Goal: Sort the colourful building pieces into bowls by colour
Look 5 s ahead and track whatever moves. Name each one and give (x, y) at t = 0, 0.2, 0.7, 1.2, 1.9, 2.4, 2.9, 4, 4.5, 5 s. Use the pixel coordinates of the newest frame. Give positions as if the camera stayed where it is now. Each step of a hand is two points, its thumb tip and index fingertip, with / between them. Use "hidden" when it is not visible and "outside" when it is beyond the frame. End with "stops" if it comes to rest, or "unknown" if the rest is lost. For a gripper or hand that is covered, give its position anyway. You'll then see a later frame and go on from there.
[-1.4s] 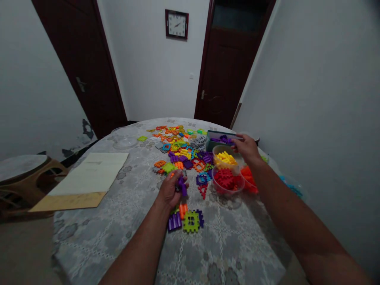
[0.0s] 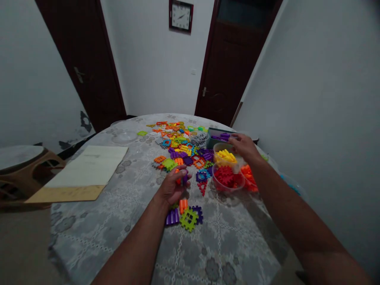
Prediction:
purple ridged piece: (185, 180) (186, 179) (190, 179) (188, 187) (238, 133) hidden hidden hidden hidden hidden
orange ridged piece: (178, 176) (178, 172) hidden hidden (180, 178) (182, 175) (182, 176) (189, 173) (193, 183) (252, 170)
grey square frame piece: hidden hidden hidden (187, 177) (186, 175) (193, 178) (194, 180) hidden hidden (185, 170)
left hand: (187, 173)/(183, 168) (188, 175)/(185, 168) (190, 173)/(190, 171) (186, 167)/(192, 173) (189, 180)/(187, 169) (195, 183)/(193, 170) (196, 182)/(194, 172) (190, 172)/(186, 167) (190, 171)/(187, 168) (185, 168)/(181, 168)
right hand: (228, 141)/(227, 139) (223, 147)/(221, 143) (190, 186)/(187, 172) (191, 190)/(190, 185) (234, 138)/(235, 135) (198, 183)/(195, 174) (200, 182)/(199, 181) (194, 169)/(190, 166) (201, 185)/(194, 176) (259, 175)/(257, 166)

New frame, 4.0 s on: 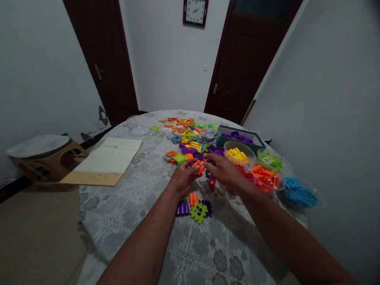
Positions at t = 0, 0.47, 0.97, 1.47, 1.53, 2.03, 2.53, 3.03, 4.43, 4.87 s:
orange ridged piece: (199, 167) (204, 177) (265, 170) (262, 171) stops
lime green window piece: (199, 211) (199, 211) (199, 211) (199, 211) (199, 211) (198, 204) (198, 199) (199, 196) (206, 194) (213, 188)
purple ridged piece: (183, 207) (183, 207) (183, 207) (183, 207) (183, 207) (183, 205) (190, 199) hidden hidden hidden
dark purple square frame piece: (206, 207) (206, 207) (206, 207) (206, 207) (206, 207) hidden hidden hidden hidden (204, 195)
left hand: (201, 166)/(197, 161) (201, 165)/(197, 162) (197, 162)/(192, 162) (191, 159)/(186, 160) (190, 158)/(185, 159) (186, 214)/(185, 186) (198, 210)/(198, 194) (198, 211)/(200, 200) (197, 206)/(200, 198) (195, 200)/(196, 192)
right hand: (205, 163)/(201, 160) (211, 180)/(205, 170) (272, 174)/(271, 165) (229, 202)/(223, 190) (217, 214)/(211, 193) (199, 213)/(197, 199) (201, 209)/(198, 198) (205, 204)/(201, 197) (205, 204)/(206, 203) (210, 197)/(210, 195)

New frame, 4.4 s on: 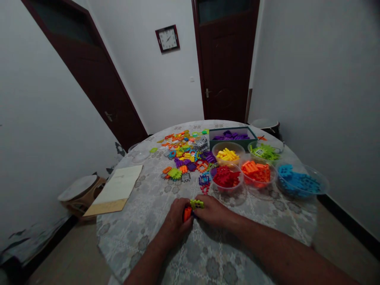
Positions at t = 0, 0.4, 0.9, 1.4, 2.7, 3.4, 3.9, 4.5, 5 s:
lime green window piece: (197, 203) (201, 197) (202, 197) (203, 196) (202, 193) (202, 194) (205, 188) stops
orange ridged piece: (188, 213) (184, 208) (164, 205) (182, 210) (178, 200) (186, 198) hidden hidden hidden
dark purple square frame piece: hidden (194, 205) (194, 205) (194, 204) (193, 201) (193, 201) (199, 190) (198, 191) (196, 189)
lime green square frame piece: hidden hidden (183, 220) (186, 220) (182, 206) (185, 205) (197, 192) (197, 196) (186, 190)
left hand: (190, 217)/(192, 209) (187, 212)/(188, 204) (171, 206)/(171, 201) (180, 218)/(184, 211) (178, 204)/(178, 202) (181, 201)/(181, 200) (192, 191)/(197, 183) (194, 198)/(197, 193) (189, 190)/(187, 191)
right hand: (197, 213)/(197, 212) (199, 206)/(199, 204) (201, 206)/(202, 206) (200, 206)/(200, 205) (196, 203)/(200, 202) (197, 203)/(199, 200) (200, 197)/(200, 193) (198, 196)/(200, 196) (197, 193)/(200, 193)

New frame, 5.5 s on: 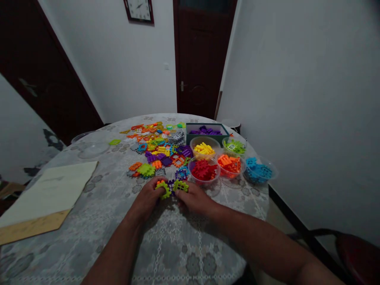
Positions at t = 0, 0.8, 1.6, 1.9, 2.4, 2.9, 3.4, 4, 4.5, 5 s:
lime green window piece: (181, 186) (237, 143) (229, 149) (229, 149) hidden hidden hidden hidden hidden hidden
orange ridged piece: (159, 183) hidden hidden (160, 187) (160, 184) (161, 185) (162, 187) (167, 184) (170, 184) (218, 154)
dark purple square frame piece: (170, 186) (173, 186) hidden hidden (173, 183) (177, 181) (178, 185) (208, 126) hidden hidden
lime green square frame piece: (163, 189) (164, 188) (166, 188) (172, 186) (239, 143) hidden hidden hidden hidden hidden
left hand: (165, 190)/(168, 183) (166, 188)/(167, 181) (168, 187)/(170, 189) (171, 183)/(171, 186) (169, 182)/(168, 177) (172, 184)/(170, 184) (174, 186)/(173, 183) (173, 186)/(173, 175) (173, 188)/(176, 174) (164, 194)/(172, 177)
right hand: (175, 193)/(176, 194) (245, 143)/(242, 141) (177, 199)/(165, 192) (178, 189)/(170, 188) (247, 143)/(242, 142) (223, 156)/(216, 154) (182, 187)/(177, 180) (211, 132)/(210, 124) (174, 187)/(163, 182) (221, 157)/(220, 151)

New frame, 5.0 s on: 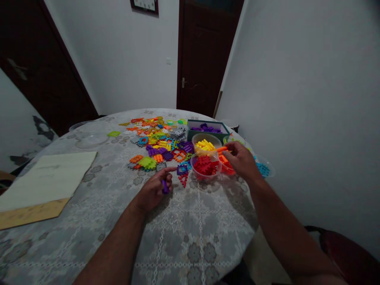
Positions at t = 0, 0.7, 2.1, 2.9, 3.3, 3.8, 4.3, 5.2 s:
grey square frame piece: (161, 166) (161, 166) (161, 166) (161, 166) (164, 167) (169, 168) (171, 167) hidden
purple ridged piece: (164, 186) (174, 181) (201, 127) hidden hidden hidden hidden hidden
orange ridged piece: (222, 150) hidden (231, 155) hidden hidden hidden hidden hidden
blue square frame piece: (182, 169) (182, 169) (182, 169) (168, 175) hidden hidden hidden hidden
lime green square piece: (148, 162) (148, 162) (148, 162) (149, 166) (152, 166) (158, 171) (160, 175) (169, 175)
lime green cut-out square piece: hidden hidden hidden hidden hidden hidden (153, 172) (163, 173)
orange ridged piece: (136, 159) (136, 159) (136, 159) hidden hidden hidden hidden (162, 181)
left hand: (168, 186)/(175, 171) (177, 181)/(175, 175) (173, 176)/(171, 180) (150, 160)/(137, 154) (161, 167)/(152, 160) (159, 176)/(158, 162) (162, 171)/(155, 164) (169, 167)/(168, 165)
right hand: (224, 153)/(223, 148) (226, 158)/(222, 156) (196, 145)/(192, 139) (169, 191)/(160, 191) (169, 188)/(161, 182) (170, 187)/(163, 179) (171, 189)/(165, 180) (173, 182)/(169, 168)

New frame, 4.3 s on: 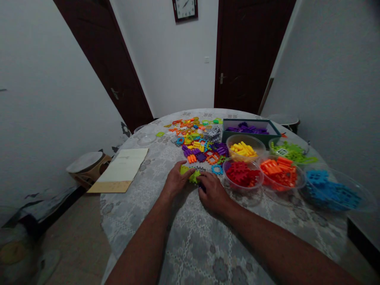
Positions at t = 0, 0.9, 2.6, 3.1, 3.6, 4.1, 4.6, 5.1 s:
grey square frame piece: (200, 169) hidden (186, 171) (186, 169) (186, 170) (187, 169) (182, 172) (179, 173)
lime green square piece: (192, 174) (200, 175) (203, 170) (204, 171) (222, 167) (287, 141) hidden hidden
lime green cut-out square piece: (186, 170) (195, 172) (200, 213) (200, 213) (200, 213) (200, 213) (200, 213) (205, 207)
orange ridged piece: hidden (192, 182) hidden (183, 164) (183, 163) hidden hidden hidden
left hand: (194, 170)/(188, 162) (199, 168)/(200, 165) (192, 166)/(189, 165) (190, 165)/(187, 163) (190, 165)/(188, 163) (189, 163)/(188, 163) (186, 162)/(188, 163) (185, 161)/(188, 163)
right hand: (202, 189)/(196, 180) (204, 184)/(200, 169) (204, 173)/(202, 172) (205, 174)/(206, 179) (230, 166)/(226, 160) (291, 133)/(292, 131) (216, 208)/(210, 198) (203, 221)/(196, 198)

